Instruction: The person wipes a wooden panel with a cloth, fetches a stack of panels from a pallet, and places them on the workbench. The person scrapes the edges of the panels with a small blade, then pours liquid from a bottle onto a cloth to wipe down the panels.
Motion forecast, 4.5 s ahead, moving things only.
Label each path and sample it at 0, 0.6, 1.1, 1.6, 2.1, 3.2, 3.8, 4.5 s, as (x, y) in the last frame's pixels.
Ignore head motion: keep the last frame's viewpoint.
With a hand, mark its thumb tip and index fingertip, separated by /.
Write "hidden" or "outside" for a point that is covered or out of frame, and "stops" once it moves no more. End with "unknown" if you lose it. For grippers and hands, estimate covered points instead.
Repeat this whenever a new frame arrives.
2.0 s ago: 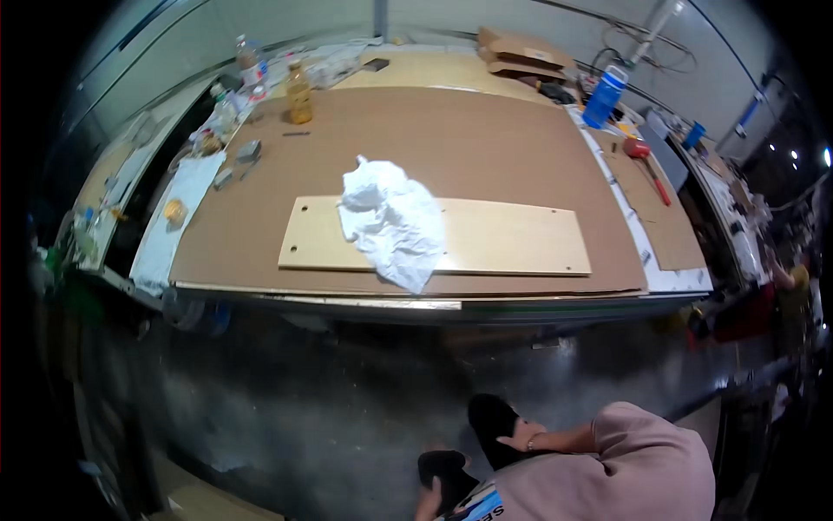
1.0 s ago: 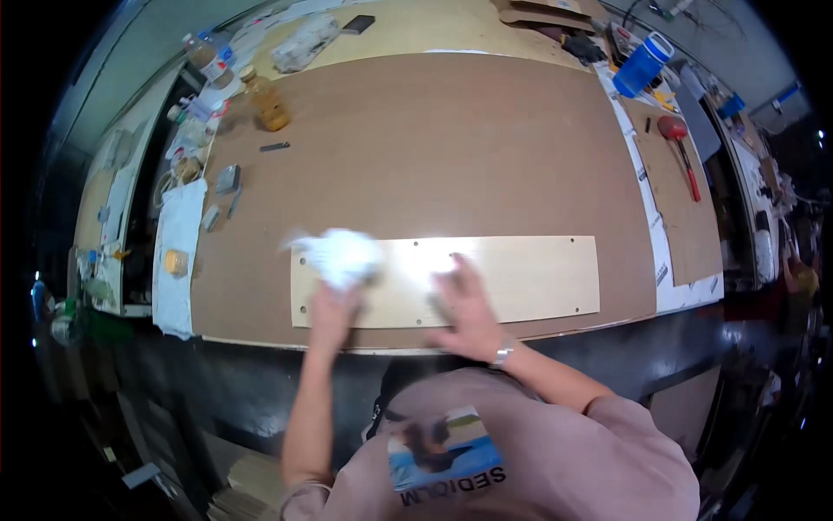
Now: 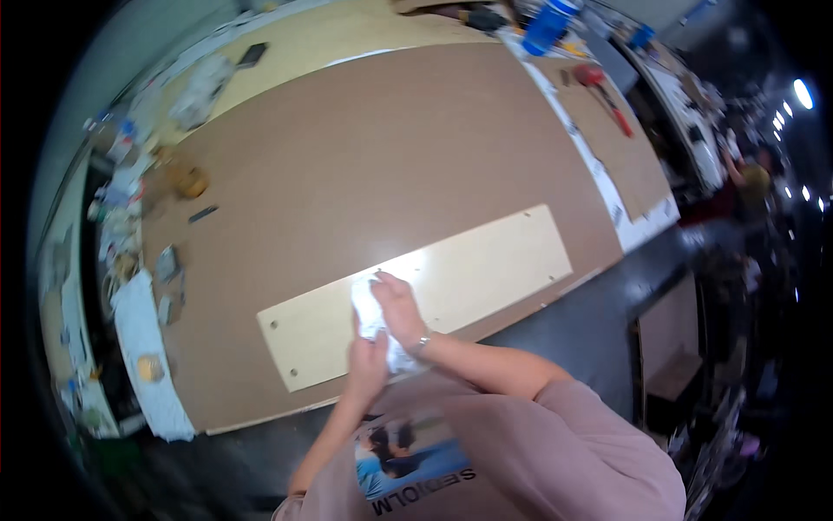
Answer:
white wiping cloth: (374, 313) (193, 310) (181, 314) (181, 314) (181, 314) (154, 283) stops
single light wooden panel: (416, 294) (409, 301) (376, 312) (376, 312) (376, 312) (376, 312) (376, 312) (358, 299)
left hand: (385, 333)/(367, 298) (202, 327)/(193, 314) (235, 312)/(229, 309) (134, 430)/(127, 427) (206, 372)/(206, 369) (172, 263)/(171, 250) (193, 237)/(193, 225) (261, 332)/(244, 324)
right hand: (374, 287)/(366, 286) (520, 238)/(533, 212) (534, 235)/(549, 215) (542, 231)/(555, 214) (539, 227)/(551, 210) (515, 246)/(531, 223) (518, 251)/(533, 228) (516, 212)/(522, 199)

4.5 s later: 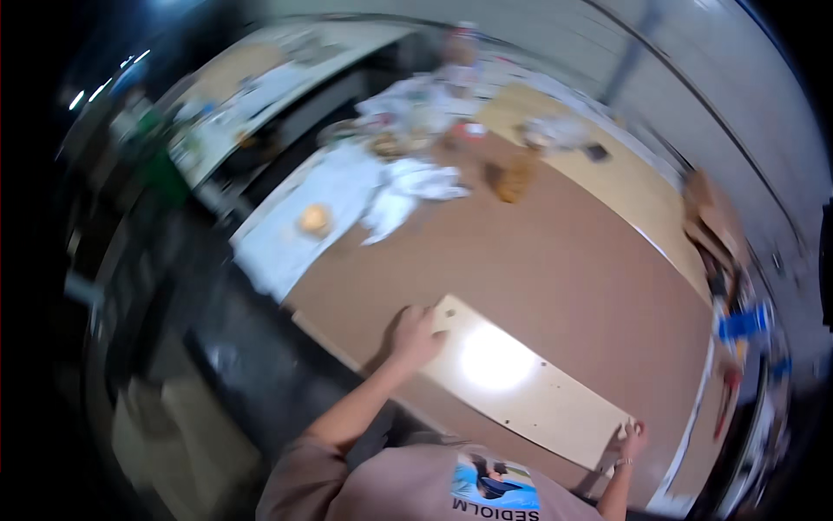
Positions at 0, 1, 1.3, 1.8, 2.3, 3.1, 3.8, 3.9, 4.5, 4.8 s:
single light wooden panel: (527, 389) (472, 347) (472, 347) hidden hidden hidden hidden hidden hidden hidden
stack of light wooden panels: hidden (128, 437) (128, 437) (128, 437) (129, 444) (141, 447) (150, 450) stops
left hand: (448, 332)/(442, 311) outside outside (180, 500)/(183, 500) (132, 469)/(130, 471) (137, 478)/(142, 476) (148, 491)/(154, 487) (149, 493)/(155, 490) (147, 477)/(155, 474) (146, 477)/(150, 477)
right hand: (628, 428)/(638, 423) (349, 462)/(353, 456) (294, 390)/(296, 389) (148, 426)/(150, 417) (145, 422)/(144, 411) (145, 412)/(152, 414) (144, 409)/(151, 411) (144, 409)/(151, 412) (143, 420)/(146, 413) (159, 434)/(164, 426)

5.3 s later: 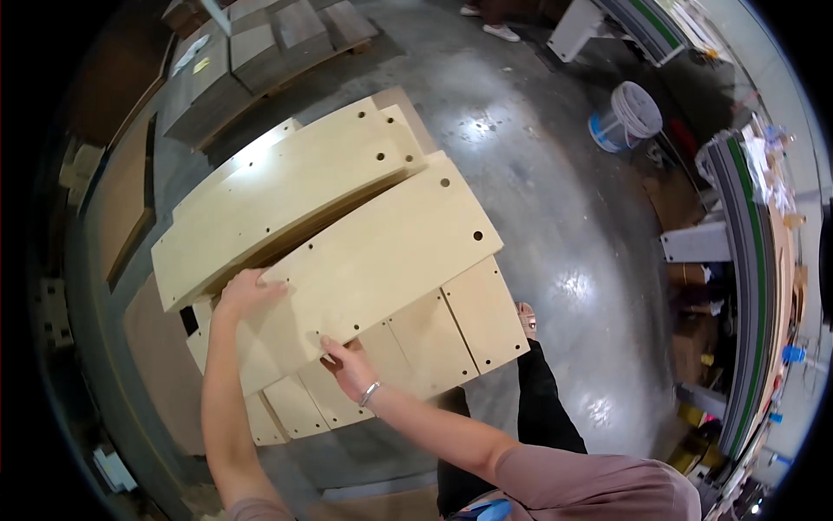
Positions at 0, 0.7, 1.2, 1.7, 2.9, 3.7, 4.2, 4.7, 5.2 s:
stack of light wooden panels: (336, 287) (349, 304) (346, 312) (448, 393) (484, 400) (488, 408) (585, 396) (728, 376) (752, 352)
left hand: (285, 290)/(274, 275) (291, 311)/(282, 281) (290, 321)/(296, 286) (399, 421)/(391, 382) (486, 370)/(466, 386) (481, 401)/(457, 389) (581, 458)/(576, 385) (714, 463)/(759, 416) (762, 374)/(776, 332)
right hand: (326, 341)/(333, 330) (333, 364)/(333, 346) (338, 374)/(330, 354) (456, 438)/(436, 423) (504, 387)/(472, 395) (506, 397)/(480, 406) (582, 412)/(553, 397) (691, 417)/(690, 388) (741, 377)/(739, 356)

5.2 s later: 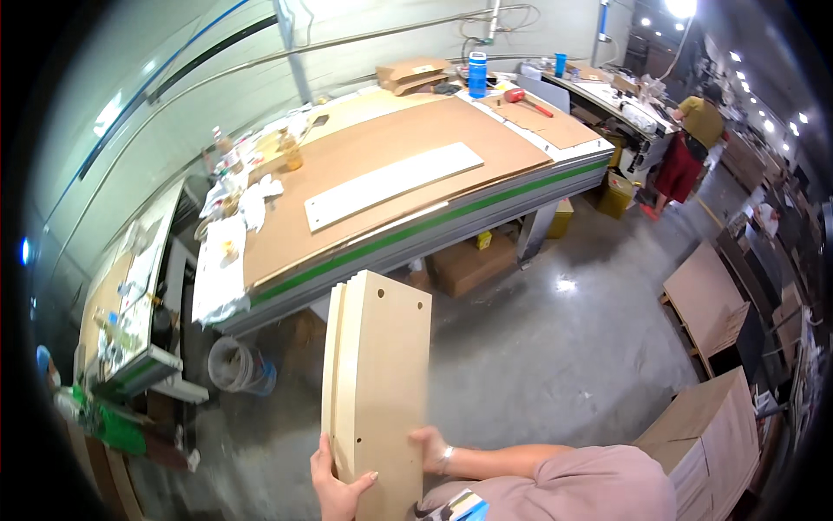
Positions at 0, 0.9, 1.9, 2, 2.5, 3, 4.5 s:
stack of light wooden panels: (377, 417) (416, 122) (380, 186) (378, 184) (375, 174) (376, 174) (397, 166)
left hand: (374, 478)/(322, 436) (401, 123)/(387, 119) (408, 176)/(404, 185) (408, 176)/(406, 184) (294, 206)/(293, 213) (308, 215)/(313, 223) (294, 205)/(288, 201)
right hand: (412, 435)/(387, 434) (444, 119)/(432, 124) (377, 175)/(378, 186) (376, 173)/(376, 184) (461, 128)/(470, 127) (473, 152)/(477, 159) (468, 138)/(475, 148)

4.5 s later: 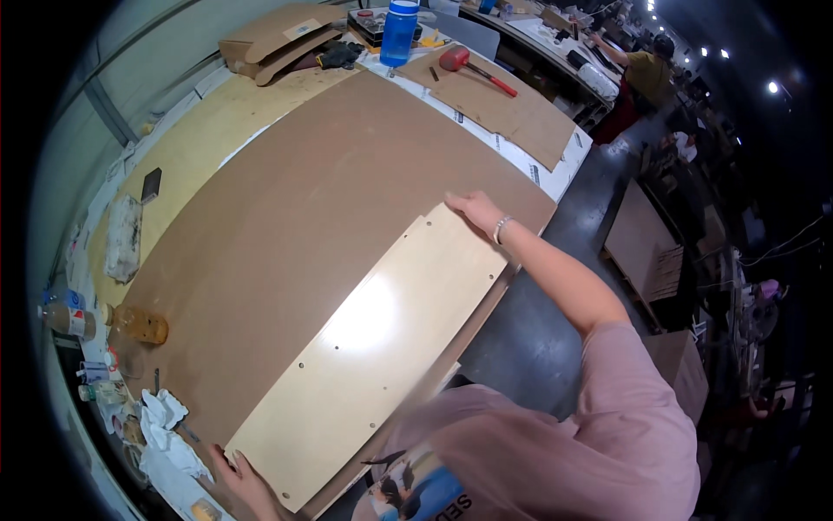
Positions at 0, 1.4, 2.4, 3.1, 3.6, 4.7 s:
stack of light wooden panels: (364, 352) (351, 346) (340, 390) (335, 395) (326, 387) (317, 366)
bottle of amber liquid: (138, 324) (138, 324) (138, 324) (131, 363) stops
white wrapped block: (124, 238) (124, 238) (124, 238) (124, 238) (124, 238) (143, 232)
left hand: (235, 455)/(216, 443) (251, 457)/(230, 451) (158, 351)/(132, 356) (141, 353)/(122, 359) (158, 290)/(130, 281) (151, 255)/(124, 239)
right hand: (443, 205)/(448, 209) (438, 215)/(440, 224) (338, 309)/(330, 285) (347, 300)/(352, 294) (349, 303)/(356, 301) (350, 308)/(357, 307)

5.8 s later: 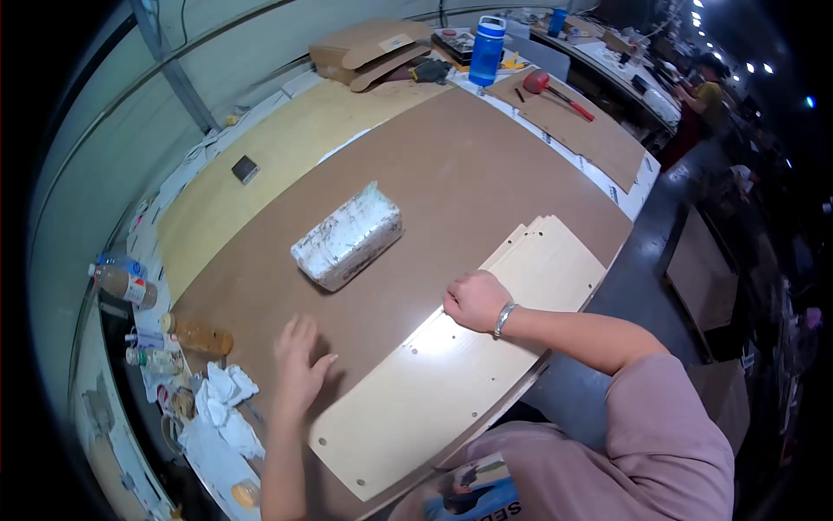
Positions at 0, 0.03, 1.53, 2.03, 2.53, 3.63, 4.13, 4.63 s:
stack of light wooden panels: (449, 365) (451, 363) (441, 377) (444, 377) (457, 369) (522, 365) (501, 384) (498, 395)
left hand: (318, 344)/(310, 319) (316, 354)/(305, 327) (352, 442)/(319, 435) (351, 445)/(318, 434) (344, 455)/(311, 451) (342, 387)/(348, 391) (338, 398)/(350, 400) (321, 431)/(339, 429)
right hand: (451, 298)/(462, 302) (451, 299)/(462, 301) (366, 273)/(323, 238) (347, 268)/(312, 226) (432, 208)/(421, 164) (592, 292)/(576, 296) (609, 303)/(585, 317) (604, 306)/(583, 322)

